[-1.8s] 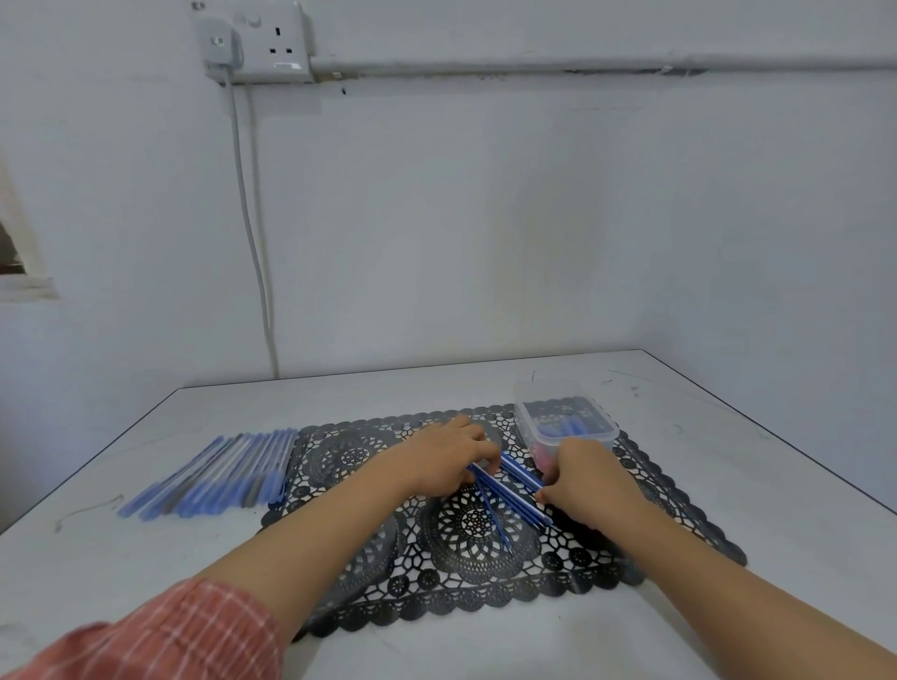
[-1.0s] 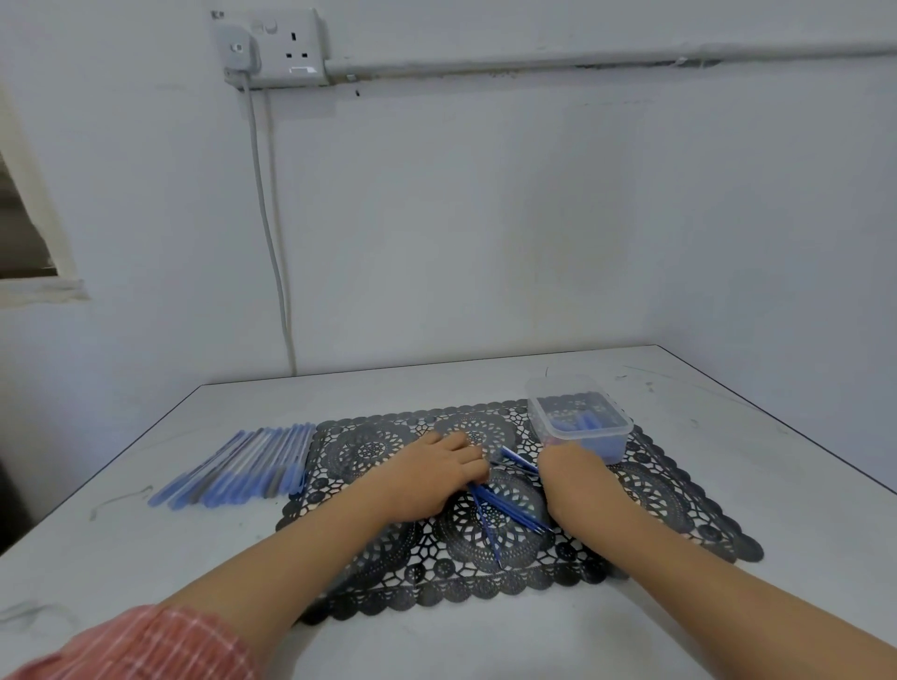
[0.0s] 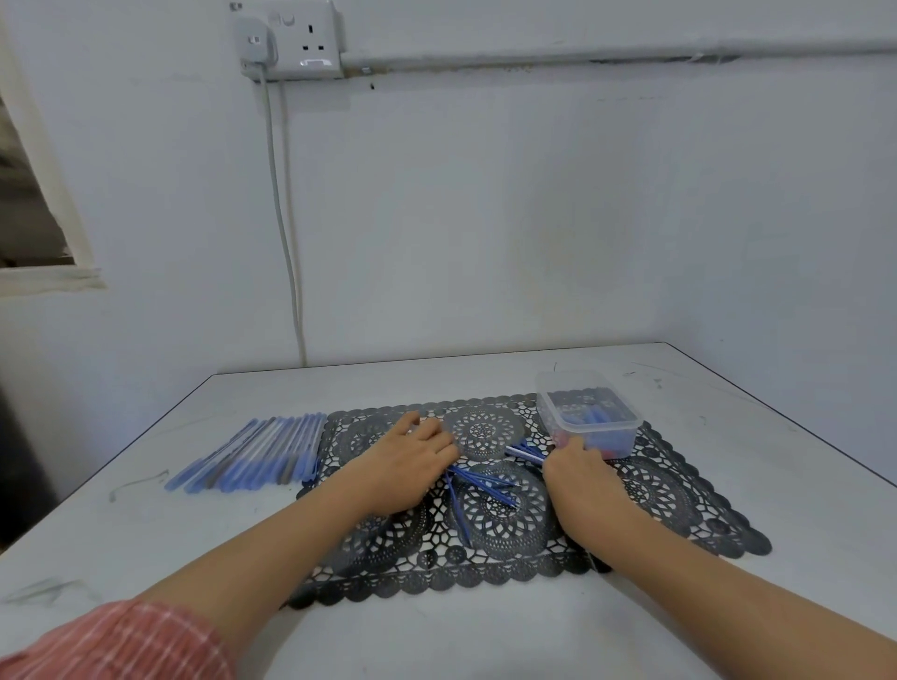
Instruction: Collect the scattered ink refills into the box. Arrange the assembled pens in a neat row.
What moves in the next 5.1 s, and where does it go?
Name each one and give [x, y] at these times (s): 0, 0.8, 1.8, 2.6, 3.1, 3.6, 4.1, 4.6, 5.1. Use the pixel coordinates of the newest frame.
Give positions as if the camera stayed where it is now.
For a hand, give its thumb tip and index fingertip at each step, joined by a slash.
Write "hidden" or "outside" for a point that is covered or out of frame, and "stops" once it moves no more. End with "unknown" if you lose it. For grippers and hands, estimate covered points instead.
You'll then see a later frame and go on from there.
bunch of blue ink refills: [471, 481] [458, 459] [562, 394] stops
bunch of blue ink refills: [530, 454] [547, 427] [594, 368] [573, 397] stops
blue capped pen: [209, 456] [209, 456] hidden hidden hidden hidden hidden hidden [190, 453]
blue capped pen: [317, 449] hidden hidden hidden hidden hidden hidden hidden [275, 439]
left hand: [428, 455]/[459, 443] [444, 438]/[427, 455] [558, 364]/[547, 367] [557, 359]/[558, 350] [535, 354]/[547, 353] [518, 353]/[532, 331] [352, 362]/[368, 363] [226, 431]/[217, 439] [186, 464]/[191, 470]
right hand: [572, 483]/[557, 459] [553, 445]/[547, 462] [588, 373]/[576, 373] [584, 392]/[579, 373] [583, 392]/[576, 374] [588, 389]/[579, 367] [455, 395]/[441, 382] [325, 435]/[325, 439] [324, 441]/[320, 435]

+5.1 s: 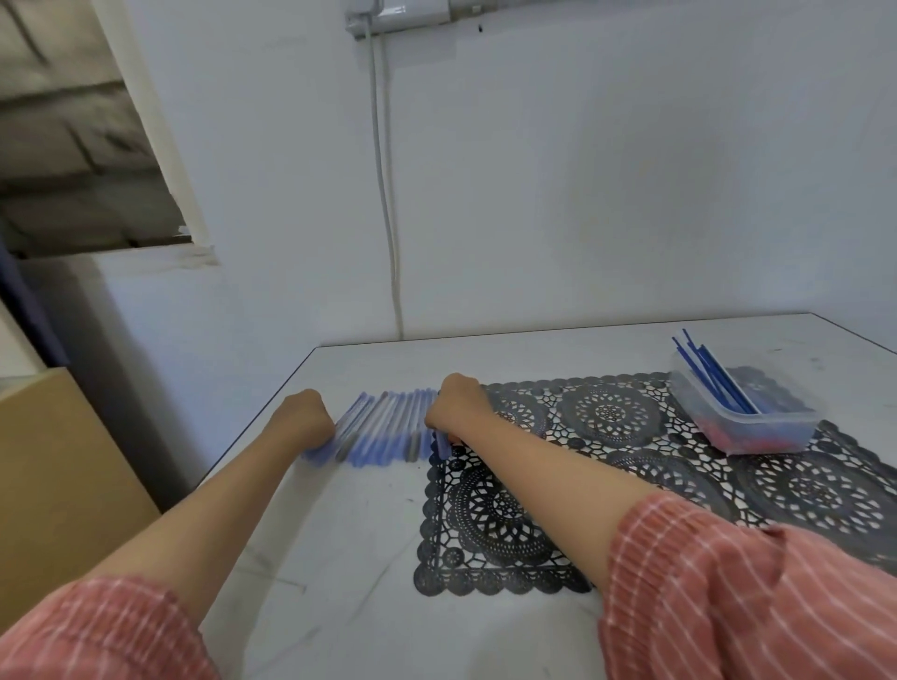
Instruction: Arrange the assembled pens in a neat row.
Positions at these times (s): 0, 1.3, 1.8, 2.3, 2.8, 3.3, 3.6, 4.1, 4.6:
blue capped pen: [334, 432] [573, 439] [577, 440] [563, 437] stops
blue capped pen: [439, 428] [602, 436] [587, 440] [575, 438] stops
blue capped pen: hidden [350, 432] [350, 432] [350, 432] [350, 432] [349, 432] [353, 402] [491, 401] [545, 440]
blue capped pen: hidden [431, 423] [431, 423] [431, 423] [431, 423] [436, 430] [457, 411] [562, 411] [587, 436]
left hand: [315, 436]/[320, 442] [575, 446]/[549, 439] [564, 446]/[555, 445] [419, 383]/[417, 380] [345, 427]/[331, 425] [346, 435]/[336, 433] [354, 409]/[340, 414] [487, 403]/[478, 406] [547, 439]/[534, 435]
right hand: [444, 419]/[443, 414] [582, 438]/[582, 426] [579, 438]/[571, 429] [481, 410]/[473, 409] [441, 413]/[444, 406] [437, 424]/[439, 409] [442, 408]/[452, 406] [553, 404]/[562, 400] [579, 431]/[584, 419]

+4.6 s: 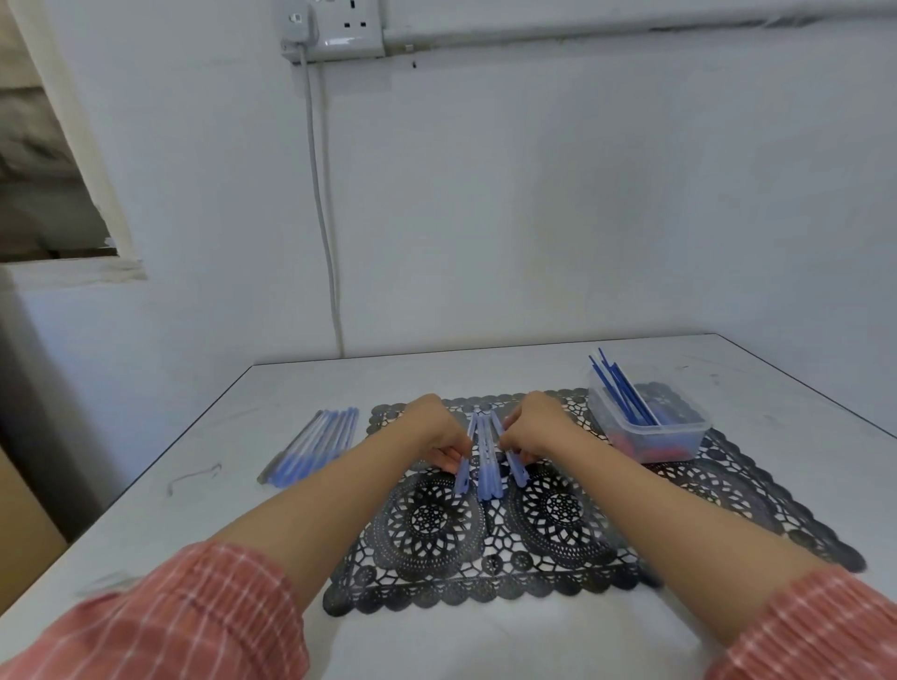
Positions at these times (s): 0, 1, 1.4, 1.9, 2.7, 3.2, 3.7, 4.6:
grey capped pen: [287, 449] [287, 449] [287, 449] [279, 449] [423, 438] [461, 458] stops
grey capped pen: [345, 446] [345, 446] [345, 446] [352, 456] [497, 406] [515, 448] [514, 457] [514, 457]
left hand: [470, 453]/[457, 450] [343, 412]/[341, 408] [277, 441]/[275, 438] [261, 478]/[270, 450] [426, 444]/[412, 445] [466, 458]/[453, 461] [409, 436]/[407, 437] [294, 456]/[279, 452]
right hand: [500, 445]/[507, 433] [406, 422]/[409, 433] [363, 424]/[361, 435] [362, 437]/[355, 430] [496, 414]/[507, 412] [511, 448]/[523, 444] [492, 412]/[500, 419] [341, 432]/[343, 430]

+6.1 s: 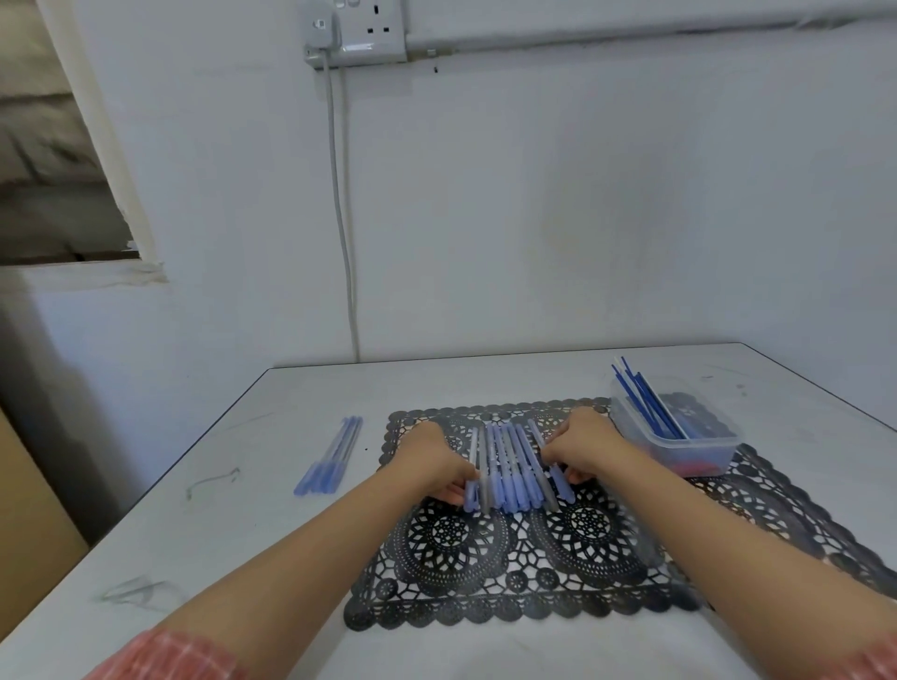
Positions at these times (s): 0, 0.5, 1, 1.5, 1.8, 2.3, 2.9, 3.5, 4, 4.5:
blue capped pen: [320, 457] [320, 457] [320, 457] [311, 457] [314, 441] [433, 455] [461, 474] stops
blue capped pen: [343, 456] [343, 456] [343, 456] [349, 464] [359, 461] [499, 414] [564, 466] stops
blue capped pen: [332, 456] [332, 456] [332, 456] [332, 456] [332, 456] [332, 456] [332, 456] [340, 450] [346, 446] [430, 475]
left hand: [477, 476]/[461, 479] [419, 446]/[409, 451] [316, 449]/[303, 443] [313, 468]/[303, 465] [305, 455]/[306, 460] [436, 456]/[427, 465] [457, 471]/[454, 478] [369, 436]/[367, 427] [334, 459]/[336, 461] [427, 470]/[429, 473]
right hand: [543, 460]/[551, 455] [518, 421]/[512, 426] [359, 441]/[360, 447] [347, 452]/[354, 442] [355, 453]/[365, 441] [494, 420]/[495, 407] [559, 458]/[554, 442] [585, 441]/[559, 415] [556, 439]/[554, 417] [557, 439]/[553, 416]

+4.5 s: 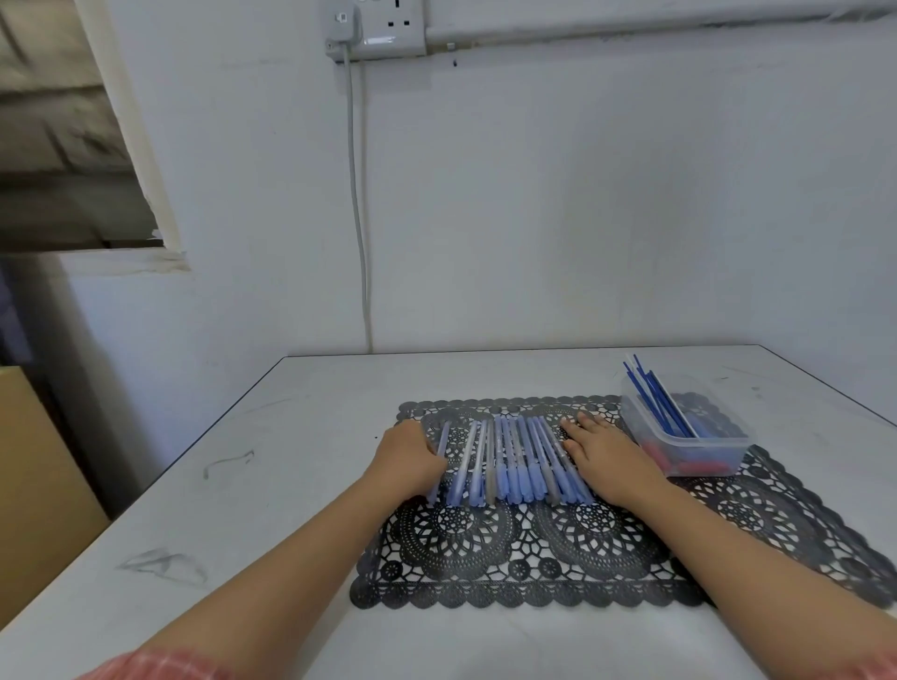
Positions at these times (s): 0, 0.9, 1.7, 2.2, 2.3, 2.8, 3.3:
clear plastic box: [687, 433] [687, 433] [687, 433] [699, 428] [688, 430] [665, 425] [618, 427]
left hand: [435, 459]/[437, 462] [504, 464]/[502, 415] [520, 490]/[517, 438] [415, 421]/[410, 394] [412, 429]/[405, 404] [413, 434]/[406, 413] [412, 435]/[407, 413]
right hand: [565, 434]/[562, 411] [531, 441]/[528, 403] [529, 459]/[516, 423] [624, 395]/[629, 365] [641, 408]/[663, 385] [624, 438]/[621, 423] [609, 469]/[577, 414]

